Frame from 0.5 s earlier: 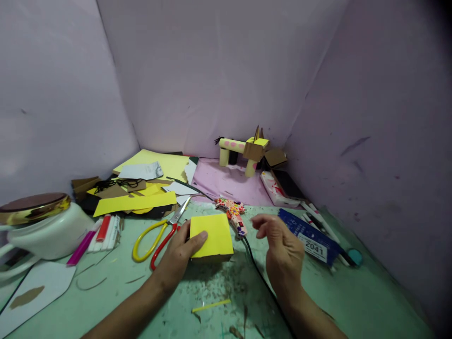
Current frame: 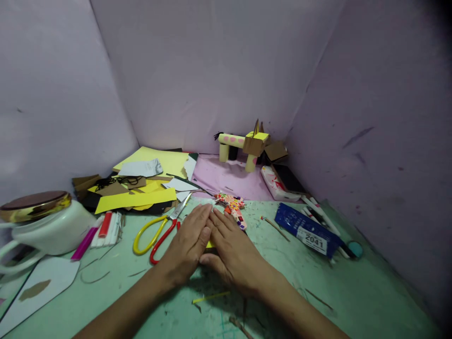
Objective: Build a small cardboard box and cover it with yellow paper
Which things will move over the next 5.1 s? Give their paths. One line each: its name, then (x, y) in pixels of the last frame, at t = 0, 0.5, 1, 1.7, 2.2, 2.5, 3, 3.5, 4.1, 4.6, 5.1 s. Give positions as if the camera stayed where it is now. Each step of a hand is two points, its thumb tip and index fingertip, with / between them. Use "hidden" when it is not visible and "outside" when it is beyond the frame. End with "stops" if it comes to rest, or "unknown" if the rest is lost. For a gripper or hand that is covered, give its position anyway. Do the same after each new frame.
small cardboard box with yellow paper top: (210, 240) (212, 237) (208, 229) (209, 228) (216, 222) (215, 223) (217, 220) (224, 225) (220, 224) (216, 233) (217, 237)
left hand: (210, 226)/(212, 207) (213, 255)/(202, 205) (199, 219)/(194, 208) (199, 213)/(196, 205) (192, 215)/(193, 204) (191, 212)/(191, 205) (212, 241)/(197, 202) (215, 244)/(204, 209) (211, 236)/(205, 211) (212, 254)/(203, 209) (199, 269)/(195, 208)
right hand: (192, 256)/(200, 218) (262, 210)/(239, 204) (233, 236)/(221, 222) (228, 236)/(218, 220) (219, 244)/(231, 204) (231, 232)/(225, 209) (235, 238)/(229, 206) (226, 235)/(226, 207) (228, 239)/(229, 206) (224, 253)/(225, 211) (251, 242)/(244, 204)

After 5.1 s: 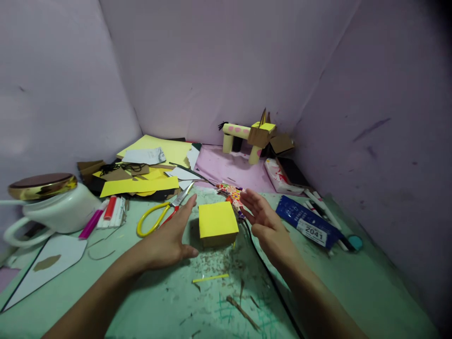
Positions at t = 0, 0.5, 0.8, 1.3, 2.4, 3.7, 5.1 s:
left hand: (199, 252)/(197, 196) (214, 248)/(209, 199) (216, 241)/(213, 197) (208, 243)/(207, 198) (211, 245)/(209, 199) unknown
right hand: (251, 229)/(246, 193) (225, 228)/(222, 198) (219, 229)/(219, 203) (249, 210)/(234, 191) (247, 202)/(230, 201) (214, 254)/(225, 197) (239, 227)/(236, 198)

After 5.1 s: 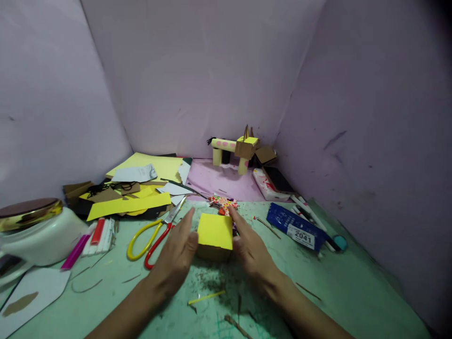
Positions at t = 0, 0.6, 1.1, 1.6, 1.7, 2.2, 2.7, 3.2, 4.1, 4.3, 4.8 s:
small cardboard box with yellow paper top: (215, 236) (216, 236) (214, 236) (211, 233) (209, 232) (210, 232) (210, 230) (209, 238) (214, 225) (214, 227) (215, 234)
left hand: (197, 230)/(195, 209) (203, 229)/(203, 219) (196, 222)/(196, 225) (195, 223)/(193, 219) (196, 224)/(193, 218) (200, 226)/(194, 217) (195, 223)/(193, 217) (193, 219)/(193, 223) (191, 242)/(199, 250) (194, 240)/(199, 246) (191, 231)/(191, 226)
right hand: (231, 238)/(228, 209) (247, 212)/(235, 221) (235, 217)/(234, 223) (235, 222)/(228, 215) (236, 224)/(229, 216) (228, 235)/(224, 219) (228, 236)/(225, 219) (227, 236)/(226, 225) (235, 227)/(236, 221) (234, 236)/(232, 212) (223, 252)/(221, 209)

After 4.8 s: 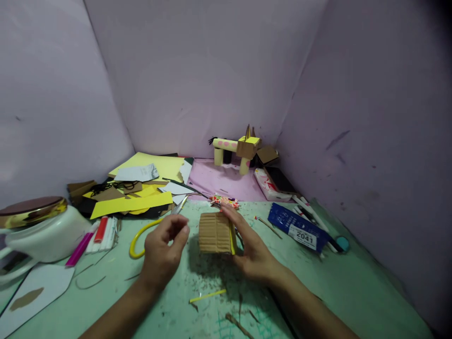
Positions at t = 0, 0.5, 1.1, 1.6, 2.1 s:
small cardboard box with yellow paper top: (216, 234) (209, 234) (207, 243) (206, 248) (211, 242)
left hand: (193, 230)/(193, 225) (201, 233)/(195, 211) (205, 266)/(195, 210) (202, 271)/(202, 221) (207, 256)/(202, 212)
right hand: (224, 252)/(223, 209) (232, 229)/(226, 213) (215, 268)/(214, 224) (217, 269)/(208, 234) (222, 244)/(217, 219)

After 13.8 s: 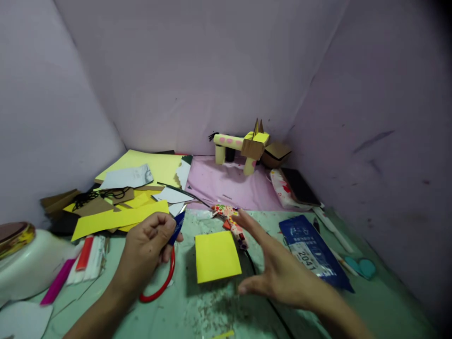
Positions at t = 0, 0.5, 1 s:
small pointed blue plastic piece: (177, 226) (191, 249) (193, 248)
left hand: (179, 219)/(174, 230) (189, 251)/(191, 238) (191, 249)/(184, 241)
right hand: (238, 286)/(242, 209) (209, 302)/(219, 220) (252, 247)/(258, 262)

